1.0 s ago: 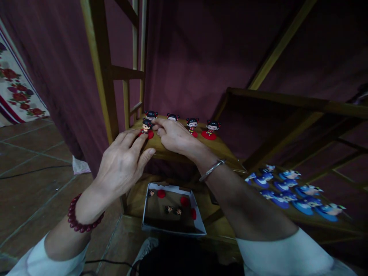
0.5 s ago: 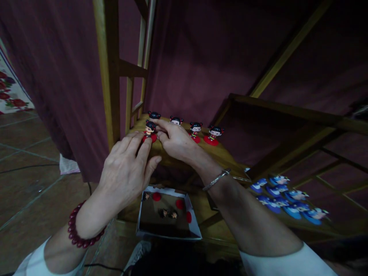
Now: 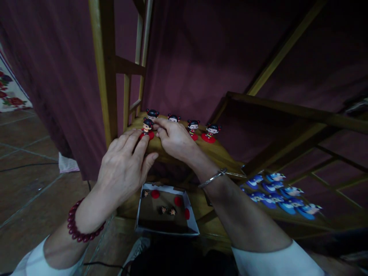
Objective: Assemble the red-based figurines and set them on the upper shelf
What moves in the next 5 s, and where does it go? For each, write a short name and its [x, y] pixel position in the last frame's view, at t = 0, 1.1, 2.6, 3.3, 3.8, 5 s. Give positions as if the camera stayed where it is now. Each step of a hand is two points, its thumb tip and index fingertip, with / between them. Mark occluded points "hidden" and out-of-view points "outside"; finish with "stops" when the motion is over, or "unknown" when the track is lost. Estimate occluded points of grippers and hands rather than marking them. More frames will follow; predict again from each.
left hand: [155, 155]/[150, 136] [151, 162]/[151, 139] [145, 160]/[153, 139] [139, 186]/[149, 169] [155, 239]/[156, 232] [159, 214]/[162, 205]
right hand: [159, 129]/[147, 121] [148, 131]/[139, 117] [147, 126]/[143, 107] [171, 181]/[161, 167] [170, 217]/[166, 212] [174, 222]/[171, 218]

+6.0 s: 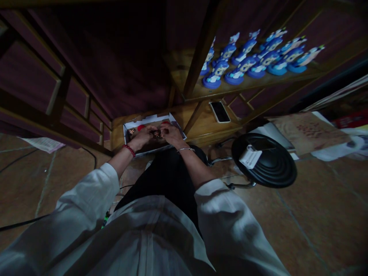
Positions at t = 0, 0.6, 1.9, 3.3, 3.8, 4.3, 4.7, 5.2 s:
small black-haired figurine: [158, 133] [158, 134] [163, 135] hidden [166, 131] [166, 132] stops
round red base: [141, 127] [141, 127] hidden [154, 131] [150, 132] [153, 131] [156, 132] [160, 132]

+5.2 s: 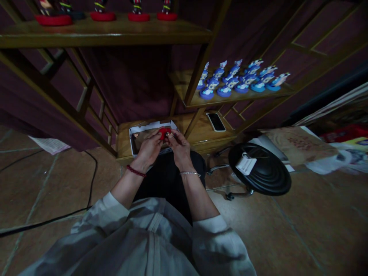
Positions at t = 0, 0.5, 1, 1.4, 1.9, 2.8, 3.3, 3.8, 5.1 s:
small black-haired figurine: [170, 136] [169, 131] [171, 128] [171, 125] [173, 122] [177, 124] [177, 124] [178, 125] [181, 128]
round red base: [164, 133] [163, 129] [165, 122] [163, 122] [165, 118] [169, 119] [170, 119] [170, 119] [174, 122]
left hand: [162, 134]/[164, 129] [162, 128]/[164, 124] [166, 122]/[167, 119] [160, 124]/[162, 121] [165, 120]/[166, 115] [169, 122]/[170, 116] [170, 124]/[170, 116] [172, 124]/[171, 116] [175, 126]/[175, 120]
right hand: [169, 135]/[171, 131] [167, 132]/[169, 127] [169, 129]/[170, 125] [169, 125]/[170, 123] [170, 123]/[171, 120] [173, 125]/[174, 121] [173, 126]/[175, 122] [174, 126]/[176, 121] [178, 128]/[177, 123]

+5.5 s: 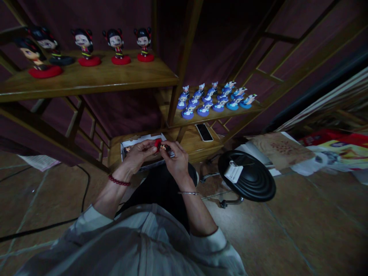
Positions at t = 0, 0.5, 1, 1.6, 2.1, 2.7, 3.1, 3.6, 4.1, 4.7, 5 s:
small black-haired figurine: [165, 147] [164, 148] [162, 147] [161, 145] [158, 145] [159, 150] [156, 150] [151, 163] [143, 174] [136, 169] [135, 161]
round red base: [158, 143] [157, 145] [154, 146] [153, 148] [152, 149] [153, 154] [151, 155] [144, 167] [136, 178] [130, 173] [128, 164]
left hand: [159, 148]/[160, 142] [158, 150]/[160, 144] [155, 148]/[157, 141] [154, 148]/[157, 142] [151, 147]/[154, 144] [154, 151]/[155, 148] [150, 153]/[151, 151] [143, 165]/[144, 163] [135, 175]/[136, 174] [130, 170]/[131, 167] [128, 163]/[128, 160]
right hand: [163, 149]/[160, 144] [161, 150]/[159, 144] [159, 149]/[156, 143] [159, 149]/[157, 139] [156, 148]/[154, 139] [156, 153]/[153, 146] [155, 155]/[151, 144] [148, 167]/[145, 157] [139, 177]/[139, 165] [134, 172]/[131, 162] [132, 165]/[129, 155]

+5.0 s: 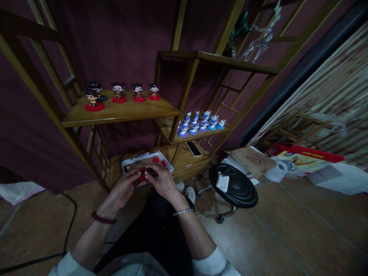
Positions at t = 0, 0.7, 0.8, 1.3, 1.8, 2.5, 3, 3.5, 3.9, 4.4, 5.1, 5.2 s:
small black-haired figurine: [148, 172] [147, 163] [146, 163] [142, 155] [145, 139] [131, 104] [125, 101] [125, 104] [124, 104] [122, 103] [117, 104] [116, 103]
round red base: [143, 175] [142, 167] [142, 167] [137, 160] [140, 146] [128, 115] [124, 110] [125, 112] [124, 112] [123, 112] [119, 112] [118, 111]
left hand: [142, 174]/[143, 171] [140, 163]/[142, 160] [139, 163]/[141, 161] [130, 154]/[133, 151] [132, 135]/[136, 131] [121, 113]/[118, 100] [121, 120]/[125, 108] [130, 121]/[124, 107] stops
right hand: [146, 175]/[143, 167] [144, 164]/[139, 158] [144, 164]/[139, 158] [135, 155]/[127, 147] [139, 137]/[133, 129] [125, 99]/[118, 92] [123, 96]/[114, 91] [124, 98]/[113, 94] [124, 99]/[111, 91] [129, 103]/[119, 91] [128, 104]/[117, 89] [127, 104]/[117, 88]

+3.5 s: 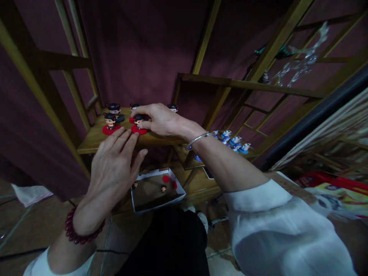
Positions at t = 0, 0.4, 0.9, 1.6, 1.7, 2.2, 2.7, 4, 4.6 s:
small black-haired figurine: [140, 121] [139, 121] [137, 121] [132, 121] [132, 120] [126, 120] [119, 120] stops
round red base: [139, 130] [138, 130] [137, 129] [133, 129] [132, 128] [127, 128] [122, 128] [119, 127] [120, 126]
left hand: [146, 152]/[141, 134] [144, 151]/[141, 134] [141, 151]/[139, 134] [144, 151]/[142, 133] [144, 150]/[141, 134] [143, 149]/[135, 133] [148, 149]/[138, 129] [150, 152]/[140, 126] [147, 161]/[146, 138]
right hand: [141, 123]/[131, 119] [141, 125]/[129, 116] [146, 128]/[137, 115] [144, 128]/[135, 113] [144, 128]/[135, 112] [144, 127]/[135, 113] [141, 127]/[133, 114] [141, 127]/[136, 114] [147, 122]/[143, 109]

